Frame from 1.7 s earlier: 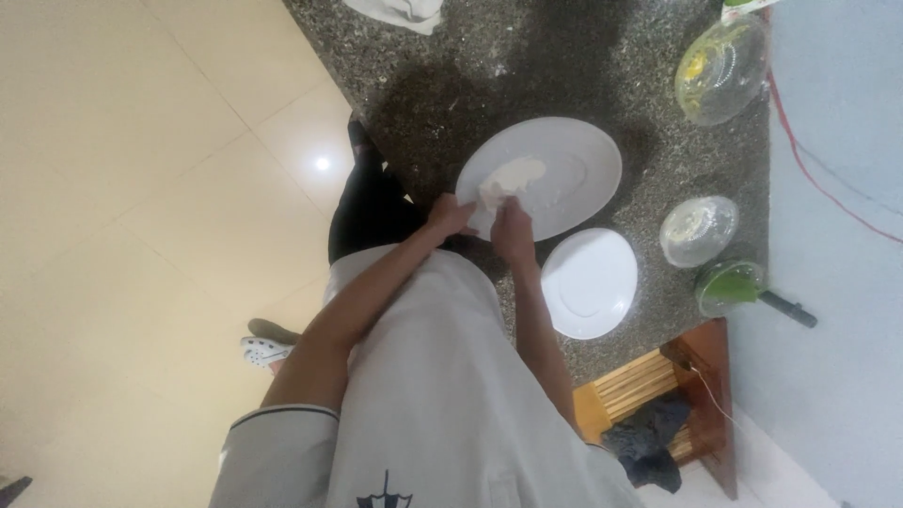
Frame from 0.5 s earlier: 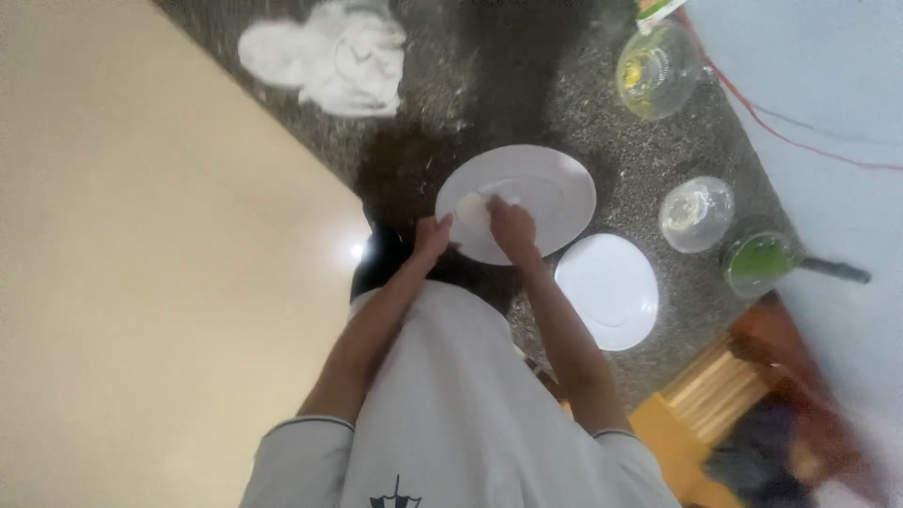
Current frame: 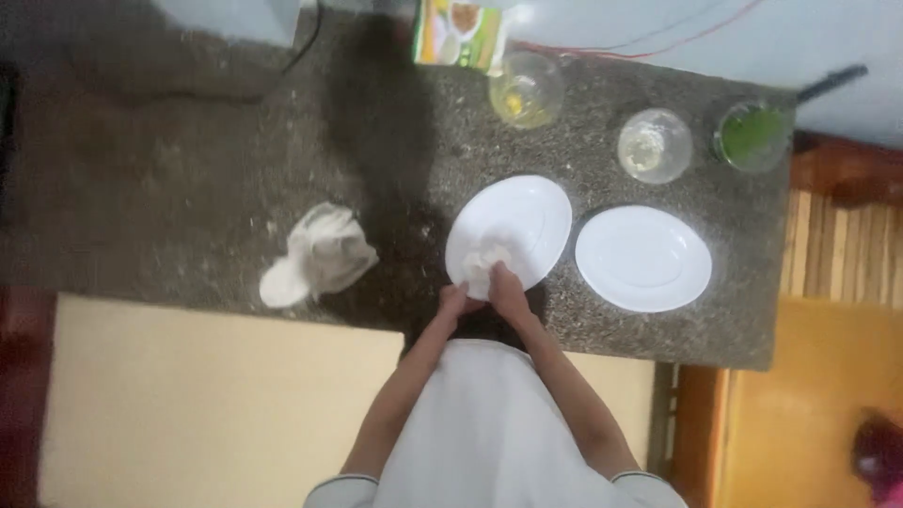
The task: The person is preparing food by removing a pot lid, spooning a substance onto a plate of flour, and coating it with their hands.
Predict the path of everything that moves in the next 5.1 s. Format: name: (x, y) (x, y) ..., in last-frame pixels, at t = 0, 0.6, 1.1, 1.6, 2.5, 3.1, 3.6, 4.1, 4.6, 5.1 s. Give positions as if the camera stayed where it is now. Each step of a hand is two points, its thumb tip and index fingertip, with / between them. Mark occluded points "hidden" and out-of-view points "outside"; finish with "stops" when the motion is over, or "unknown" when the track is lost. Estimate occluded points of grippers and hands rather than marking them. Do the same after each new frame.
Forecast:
white oval plate with flour: (509, 236) (502, 246) (501, 249) (514, 256) (513, 255) (509, 257) (509, 249) (507, 238) stops
small white plastic spoon: hidden (497, 261) (484, 260) hidden hidden (481, 258) (481, 256) (488, 260) (514, 225) (518, 243)
left hand: (477, 278)/(471, 286) (457, 279)/(452, 278) (461, 285)/(452, 284) (470, 288)/(463, 289) (463, 263)/(458, 266) (455, 270)/(450, 272) (460, 279)/(457, 283) (467, 297)/(464, 304) (466, 279)/(459, 286) (459, 273)/(456, 279)
right hand: (493, 287)/(498, 276) (498, 274)/(505, 262) (482, 277)/(485, 273) (494, 268)/(495, 249) (494, 266)/(494, 253) (475, 260)/(479, 267) (476, 257)/(483, 258) (492, 276)/(488, 268) (509, 236)/(509, 223) (491, 255)/(484, 249)

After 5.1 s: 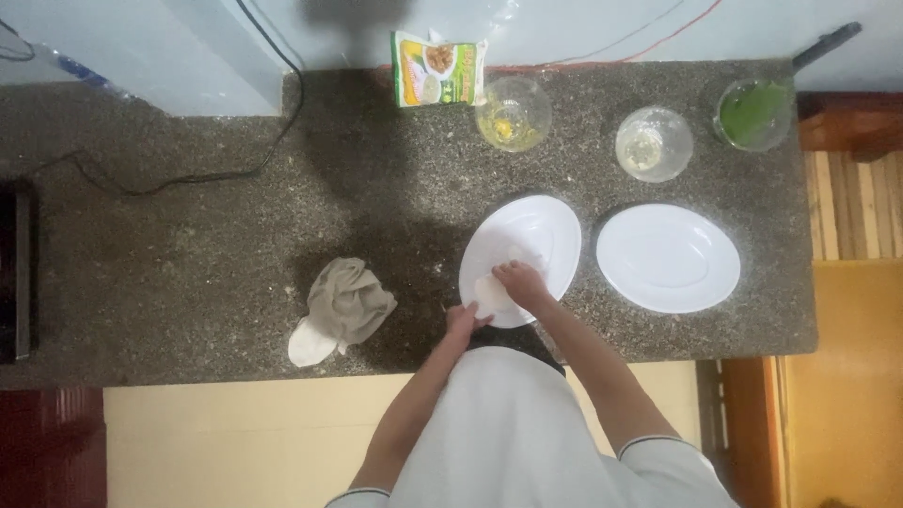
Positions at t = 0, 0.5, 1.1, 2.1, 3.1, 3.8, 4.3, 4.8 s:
small white plastic spoon: (529, 262) (537, 283) (517, 311) (560, 295) hidden (529, 268) hidden hidden
left hand: (477, 300)/(474, 305) (480, 296)/(480, 303) (472, 303)/(464, 293) (532, 286)/(520, 297) (516, 276)/(506, 268) (517, 283)/(510, 278) (513, 277)/(504, 291) (501, 243)/(505, 252)
right hand: (505, 277)/(497, 272) (506, 293)/(520, 284) (525, 282)/(509, 283) (552, 286)/(538, 299) (542, 271)/(539, 270) (532, 268)/(536, 265) (514, 273)/(533, 266) (515, 277)/(521, 262)

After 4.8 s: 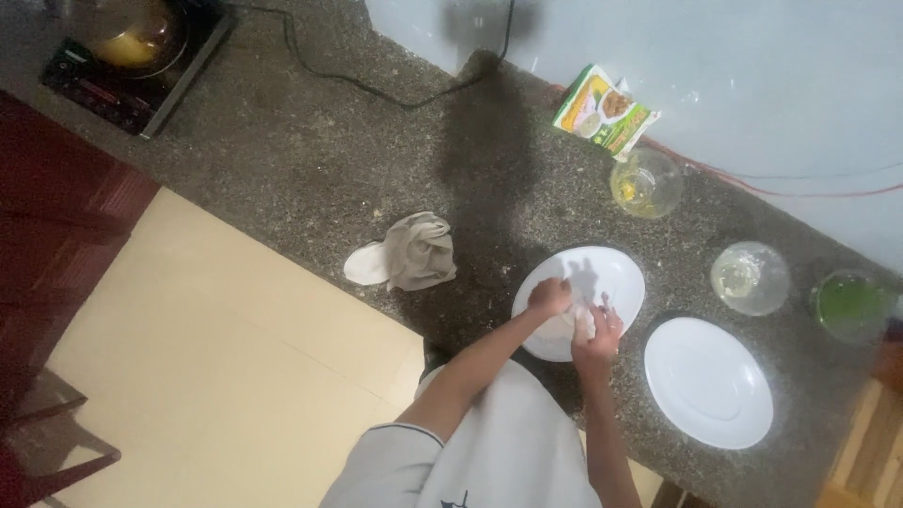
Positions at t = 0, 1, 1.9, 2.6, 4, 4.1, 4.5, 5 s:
gray-beige cloth: (408, 254) (408, 254) (408, 254) (408, 254) (408, 254) (399, 253) (450, 249) (397, 300)
left hand: (568, 281)/(564, 292) (566, 285)/(558, 285) (584, 316)/(584, 294) (582, 310)/(585, 301) (503, 270)/(500, 252) (454, 245)/(441, 219) (439, 272)/(440, 257) (402, 263)/(410, 269)
right hand: (579, 312)/(592, 302) (586, 307)/(575, 298) (564, 301)/(541, 301) (593, 304)/(582, 301) (555, 330)/(583, 304) (549, 334)/(574, 303) (435, 286)/(441, 270) (398, 279)/(404, 281)

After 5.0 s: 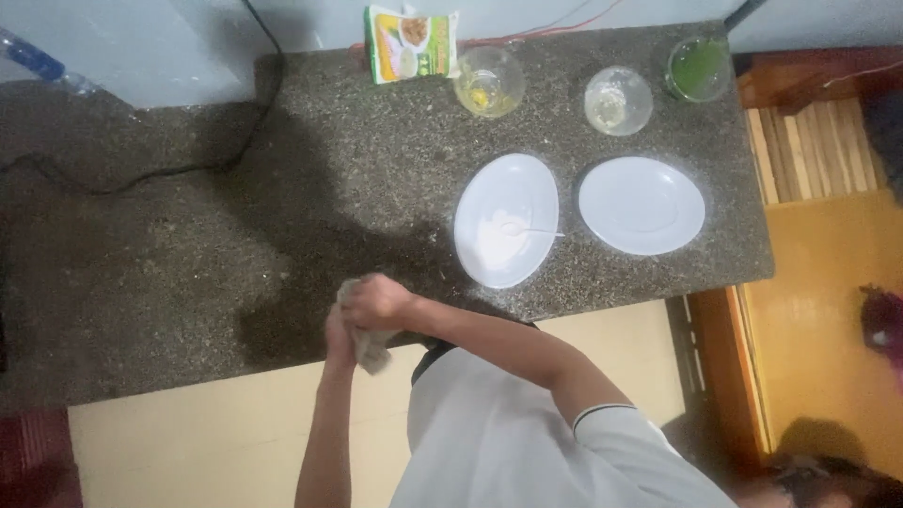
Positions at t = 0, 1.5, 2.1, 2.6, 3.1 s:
gray-beige cloth: (364, 332) (362, 268) (328, 270) (330, 346) (290, 472)
left hand: (342, 300)/(355, 299) (340, 242)/(346, 275) (243, 232)/(274, 251) (325, 362)/(320, 358) outside
right hand: (348, 321)/(354, 318) (362, 272)/(379, 291) (373, 276)/(373, 283) (334, 326)/(336, 323) (306, 431)/(323, 424)

